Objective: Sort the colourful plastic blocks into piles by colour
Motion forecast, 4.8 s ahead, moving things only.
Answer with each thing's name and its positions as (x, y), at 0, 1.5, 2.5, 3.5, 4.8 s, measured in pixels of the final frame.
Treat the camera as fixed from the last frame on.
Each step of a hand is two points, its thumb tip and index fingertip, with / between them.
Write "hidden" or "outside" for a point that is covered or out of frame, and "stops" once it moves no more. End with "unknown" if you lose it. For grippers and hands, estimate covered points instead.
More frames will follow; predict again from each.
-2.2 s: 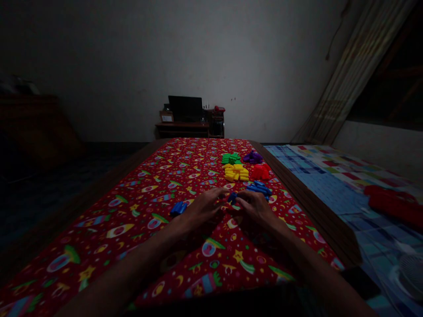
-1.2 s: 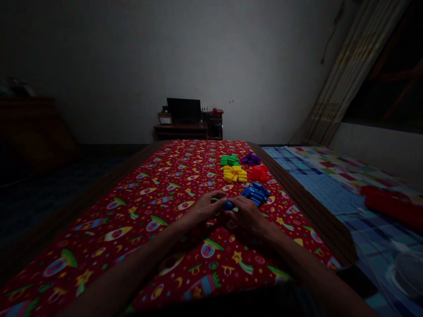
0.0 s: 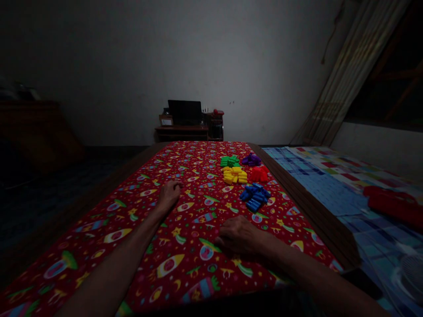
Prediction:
pile of colourful plastic blocks: (244, 177) (244, 177) (244, 177) (242, 181) (212, 178)
left hand: (180, 187)/(185, 187) (181, 188)/(186, 188) (183, 188)/(186, 189) (182, 188)/(186, 190) (237, 219)/(240, 204)
right hand: (217, 239)/(228, 241) (218, 239)/(228, 241) (245, 148)/(243, 151) (233, 147)/(226, 155) (226, 179)/(221, 176)

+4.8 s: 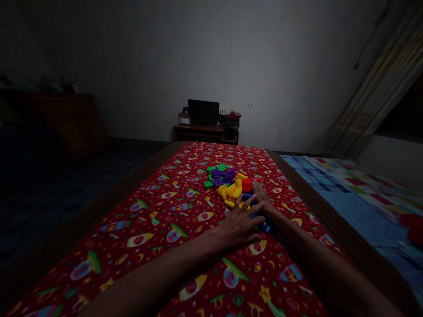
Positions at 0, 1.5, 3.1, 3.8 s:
pile of colourful plastic blocks: (233, 187) (188, 188) (183, 201) (183, 193)
left hand: (261, 239)/(265, 221) (211, 197)/(214, 196) (175, 169)/(176, 165) (175, 206)/(179, 183)
right hand: (248, 190)/(243, 185) (201, 165)/(198, 172) (185, 169)/(177, 174) (194, 209)/(186, 188)

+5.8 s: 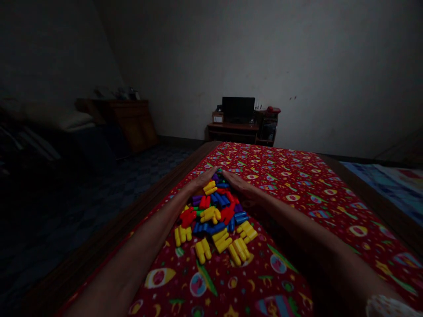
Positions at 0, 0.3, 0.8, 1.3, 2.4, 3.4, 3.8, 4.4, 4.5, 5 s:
pile of colourful plastic blocks: (215, 217) (213, 224) (209, 226) (217, 219) (260, 218) (267, 221) (276, 224) (290, 212) (294, 212) (285, 198)
left hand: (218, 166)/(223, 168) (219, 174)/(223, 171) (186, 227)/(183, 196) (201, 239)/(191, 197) (232, 174)/(233, 169) (287, 181)/(286, 179) (234, 265)/(233, 217) (292, 227)/(284, 194) (299, 222)/(292, 191) (313, 232)/(321, 226)
right hand: (222, 172)/(213, 175) (232, 178)/(214, 188) (239, 231)/(230, 206) (280, 220)/(270, 203) (326, 229)/(318, 216) stops

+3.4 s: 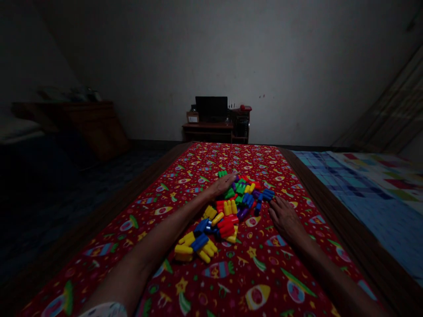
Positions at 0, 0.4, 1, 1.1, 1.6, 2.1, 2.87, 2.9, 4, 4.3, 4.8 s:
pile of colourful plastic blocks: (225, 210) (228, 211) (242, 200) (243, 199) (237, 189) (238, 193) (233, 192) stops
blue plastic block: hidden hidden hidden hidden (269, 192) (269, 192) (269, 192) (269, 192) (285, 182) (283, 178) (290, 179)
left hand: (237, 175)/(241, 173) (189, 249)/(192, 211) (243, 211)/(238, 186) (246, 206)/(242, 182) (256, 212)/(263, 207) (228, 218)/(230, 196) (200, 190)/(202, 185) (201, 192)/(204, 187) (201, 195)/(204, 191) stops
right hand: (270, 209)/(268, 202) (269, 208)/(267, 201) (271, 208)/(267, 202) (271, 208)/(266, 202) (270, 208)/(267, 200) (268, 208)/(266, 196) (274, 208)/(268, 207) (274, 208)/(268, 207) (284, 187)/(280, 188) (285, 183)/(280, 178) (292, 186)/(289, 176)

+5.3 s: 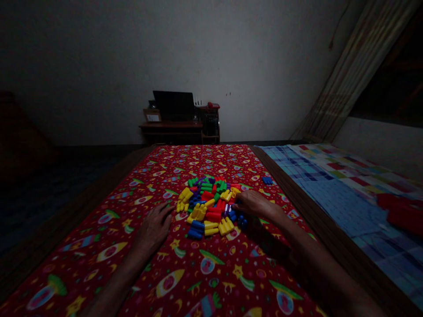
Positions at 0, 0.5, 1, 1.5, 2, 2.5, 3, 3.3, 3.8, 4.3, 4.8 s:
blue plastic block: (236, 208) (250, 189) (261, 179) (258, 178) (258, 178) (258, 178) (258, 178) (258, 178) (258, 178) hidden hidden
blue plastic block: (242, 221) (242, 221) (242, 221) (242, 221) (250, 195) (266, 182) (265, 181) (264, 182) (264, 182) hidden hidden
blue plastic block: (196, 231) (196, 231) (196, 231) (196, 231) (196, 231) (196, 231) (196, 231) (196, 231) (199, 223) (260, 173) (268, 180)
right hand: (234, 207)/(238, 207) (253, 184)/(256, 191) (267, 179)/(265, 177) (244, 191)/(253, 201) (248, 192)/(244, 191) (270, 173)/(270, 171) (266, 169)/(263, 173) (222, 197)/(221, 202) (197, 238)/(186, 232) (257, 174)/(257, 165) (266, 178)/(267, 169)

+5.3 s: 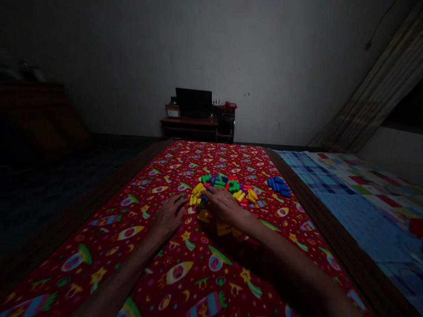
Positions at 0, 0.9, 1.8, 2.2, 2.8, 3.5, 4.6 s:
blue plastic block: (205, 199) (283, 172) (278, 181) (278, 181) (278, 181) hidden hidden
blue plastic block: hidden (212, 206) (212, 206) (214, 205) (234, 186) (282, 188) (280, 187)
right hand: (205, 207)/(201, 200) (284, 172)/(280, 172) (215, 205)/(209, 204) (218, 211)/(206, 202) (229, 187)/(226, 183) (281, 177)/(281, 177) (228, 216)/(227, 213)

